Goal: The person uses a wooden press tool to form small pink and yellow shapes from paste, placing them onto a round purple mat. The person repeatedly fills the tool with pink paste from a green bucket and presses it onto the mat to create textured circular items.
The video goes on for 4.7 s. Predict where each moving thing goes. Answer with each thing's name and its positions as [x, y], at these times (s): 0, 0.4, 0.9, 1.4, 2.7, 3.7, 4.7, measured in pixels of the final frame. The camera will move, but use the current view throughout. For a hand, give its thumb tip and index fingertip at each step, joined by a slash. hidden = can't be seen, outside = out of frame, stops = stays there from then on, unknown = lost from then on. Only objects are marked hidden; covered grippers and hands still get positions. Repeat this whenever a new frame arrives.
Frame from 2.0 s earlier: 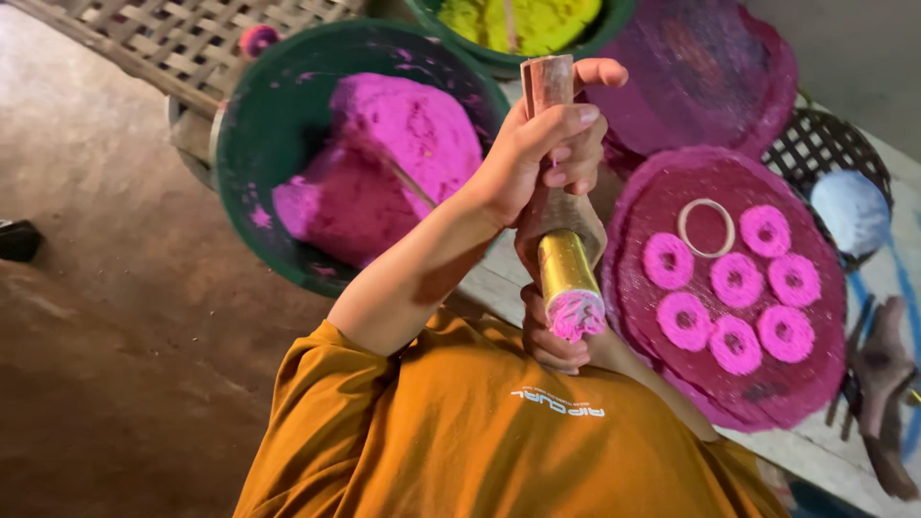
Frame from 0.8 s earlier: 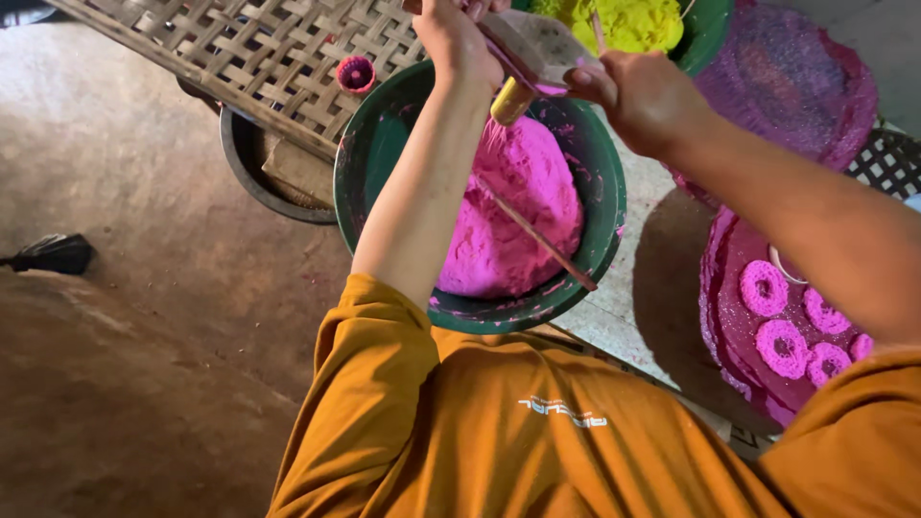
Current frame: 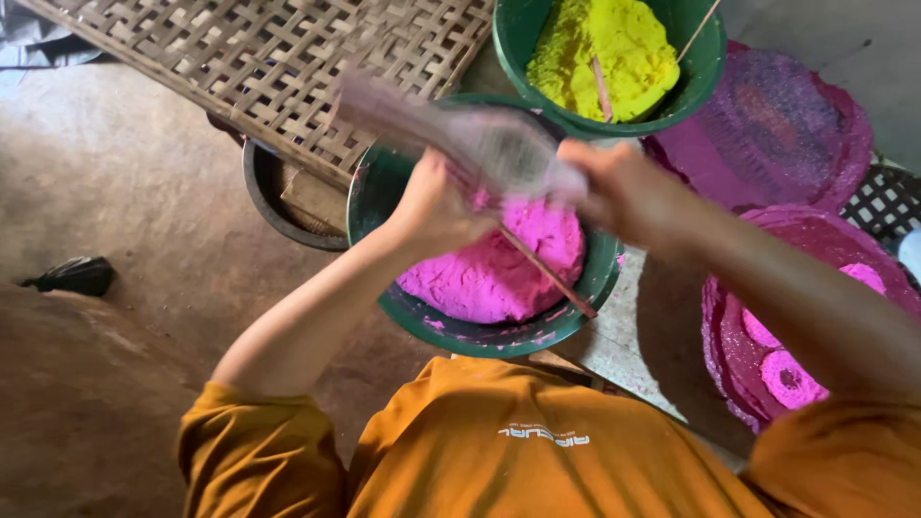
wooden press with pink-stained brass nozzle: [497, 151] [545, 397] [412, 259] [520, 285] [488, 269] [344, 230] [407, 237]
wooden spatula for pink paste: [544, 269] [544, 269] [544, 269] [544, 269] [544, 269] [525, 225] [576, 252]
left hand: [498, 217]/[494, 165] [528, 427]/[565, 384] [431, 316]/[472, 301] [508, 332]/[527, 319] [488, 305]/[504, 299] [377, 231]/[350, 201] [427, 227]/[411, 204]
right hand: [562, 208]/[555, 186] [616, 432]/[616, 349] [683, 362]/[693, 342] [643, 315]/[666, 258] [599, 269]/[599, 264] [533, 231]/[539, 221] [594, 259]/[572, 253]

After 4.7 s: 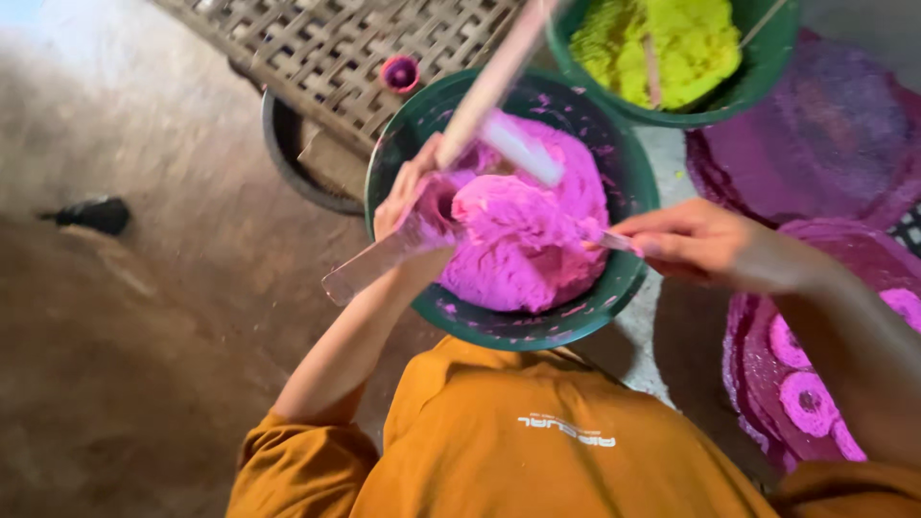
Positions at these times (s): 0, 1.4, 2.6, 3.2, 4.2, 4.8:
wooden press with pink-stained brass nozzle: [439, 209] [483, 204] [436, 147] [412, 153] [830, 338] outside
wooden spatula for pink paste: [612, 240] [677, 236] [555, 176] [641, 71] hidden [617, 237]
left hand: [460, 199]/[447, 174] [509, 195]/[495, 136] [466, 139]/[442, 112] [422, 201]/[432, 168] [774, 369]/[792, 325] [911, 440]/outside
right hand: [634, 249]/[609, 240] [561, 232]/[562, 218] [557, 212]/[551, 180] [669, 109]/[657, 57] outside outside

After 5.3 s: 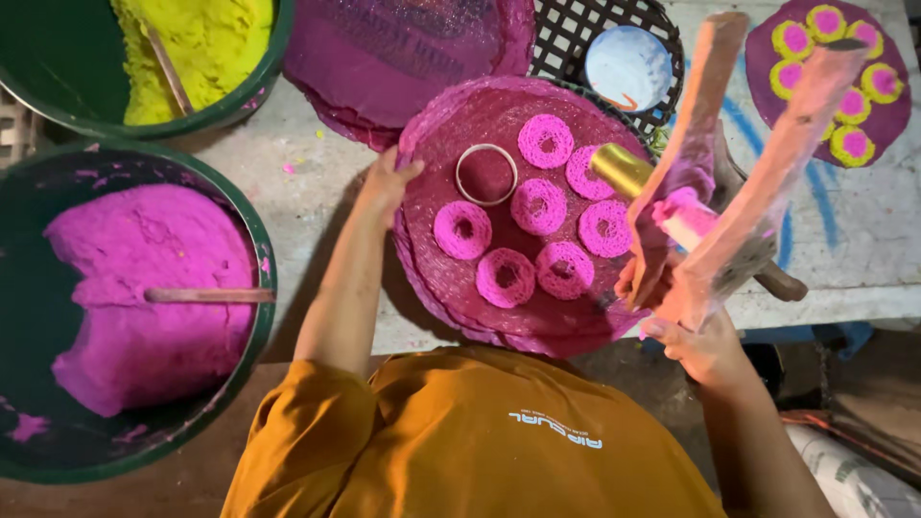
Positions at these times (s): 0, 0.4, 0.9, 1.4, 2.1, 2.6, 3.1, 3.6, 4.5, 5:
wooden press with pink-stained brass nozzle: [698, 216] [677, 206] [667, 219] [560, 218] [537, 174] [510, 147] [649, 173] [727, 202] [651, 214] [524, 213]
white ring mold: [486, 174] [486, 174] [493, 210] [480, 182] [480, 182] [480, 182] [480, 182] [500, 194] [451, 233] [451, 233]
round purple mesh mat with pink paste rings: [521, 213] [528, 198] [535, 176] [535, 176] [535, 176] [535, 176] [535, 176] [535, 176] [550, 210] [528, 220]
left hand: [424, 160]/[420, 141] [452, 263]/[407, 209] [470, 217]/[485, 186] [433, 118]/[480, 84] [425, 94]/[440, 91] [405, 55]/[423, 58] [518, 142]/[520, 102] [507, 248]/[476, 157] [435, 247]/[432, 213] [355, 119]/[422, 108]
right hand: [649, 328]/[641, 263] [624, 312]/[621, 249] [612, 319]/[616, 261] [635, 240]/[581, 283] [590, 194]/[597, 261] [562, 178]/[572, 230] [706, 204]/[662, 240] [790, 274]/[687, 253] [720, 268]/[628, 265] [583, 197]/[568, 254]

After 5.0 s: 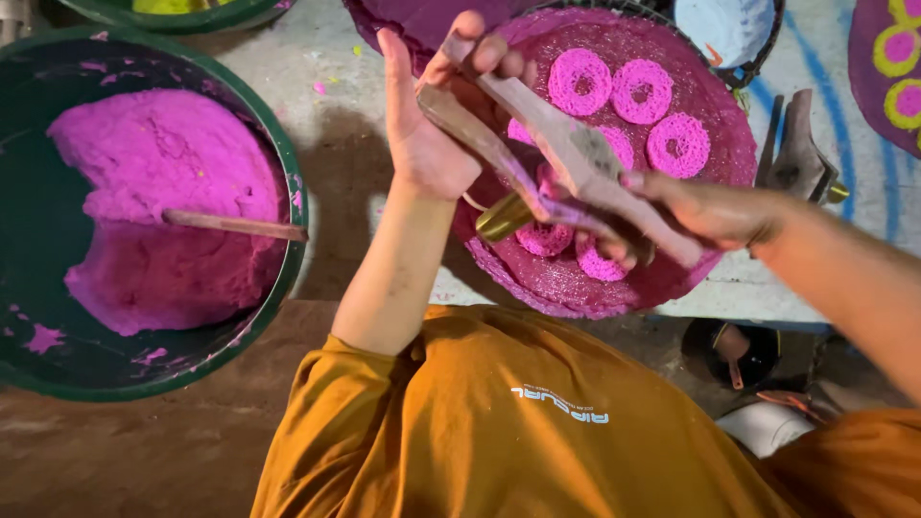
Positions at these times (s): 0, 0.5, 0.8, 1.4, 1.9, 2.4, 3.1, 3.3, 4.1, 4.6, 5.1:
wooden press with pink-stained brass nozzle: [564, 176] [517, 152] [515, 131] [509, 121] [513, 101] [640, 129] [547, 3] outside [433, 9] stops
darker wooden press with brass nozzle for yellow paste: [799, 165] [799, 165] [799, 165] [799, 165] [799, 165] [799, 165] [799, 165] [799, 165] [799, 165] [771, 161] [780, 121]
white ring mold: [486, 190] [486, 190] [486, 190] [486, 190] [486, 190] [480, 195] [381, 256] [371, 267] [368, 253] stops
left hand: [384, 48]/[464, 40] [351, 68]/[394, 84] [372, 52]/[405, 72] [372, 45]/[404, 63] [419, 101]/[464, 110] [487, 231]/[442, 133] [409, 279]/[330, 213] [399, 292]/[344, 231] [443, 233]/[450, 185] [487, 201]/[492, 149] [543, 90]/[558, 22]
right hand: [630, 163]/[602, 226] [572, 147]/[608, 215] [574, 143]/[602, 187] [566, 131]/[586, 168] [573, 127]/[565, 152] [678, 177]/[610, 194] [571, 60]/[540, 82] [450, 30]/[473, 20] [755, 186]/[774, 169] [748, 212]/[808, 204] [806, 196]/[750, 218]

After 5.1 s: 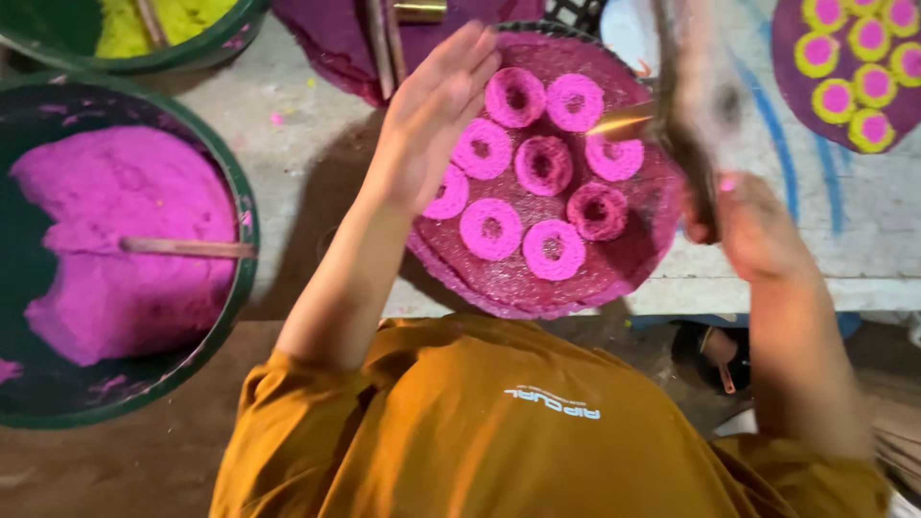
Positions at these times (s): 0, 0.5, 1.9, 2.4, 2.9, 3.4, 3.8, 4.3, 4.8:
darker wooden press with brass nozzle for yellow paste: [694, 108] [403, 132] [474, 87] [483, 79] [626, 122] [760, 191] [789, 158] outside outside
left hand: [463, 89]/[476, 30] [315, 43]/[345, 72] outside/[416, 32] [441, 101]/[444, 99] [459, 190]/[455, 180] [459, 193]/[454, 194] [441, 214]/[450, 196] [500, 429]/[502, 411] [61, 445]/[94, 394]
right hand: [726, 175]/[684, 200] [500, 133]/[529, 176] [532, 112]/[544, 128] [551, 118]/[539, 115] [640, 178]/[593, 171] [710, 241]/[645, 226] [722, 226]/[659, 212] [544, 441]/[507, 342] outside/[179, 460]

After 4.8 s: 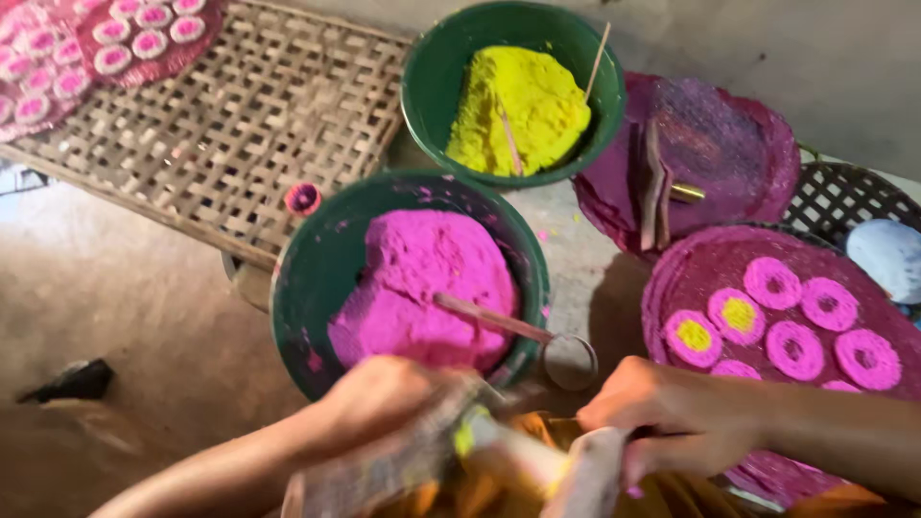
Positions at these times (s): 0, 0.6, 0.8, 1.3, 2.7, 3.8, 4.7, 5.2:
darker wooden press with brass nozzle for yellow paste: [482, 446] [381, 280] [363, 268] [348, 137] [341, 210] [319, 280] [246, 247] [285, 218]
wooden spatula for yellow paste: [509, 141] [509, 141] [509, 141] [503, 125] [441, 187] [347, 271] [315, 204] [354, 211]
left hand: [436, 414]/[459, 384] [382, 316]/[399, 301] [371, 300]/[378, 288] [374, 154]/[374, 150] [382, 208]/[361, 158] [358, 273]/[344, 252] [289, 226]/[260, 194] [304, 203]/[289, 182]
right hand: [630, 479]/[630, 458] [456, 236]/[425, 215] [456, 201]/[414, 190] [501, 133]/[505, 112] [468, 185]/[454, 182] [383, 276]/[374, 261] [374, 230]/[333, 197] [388, 241]/[381, 211]

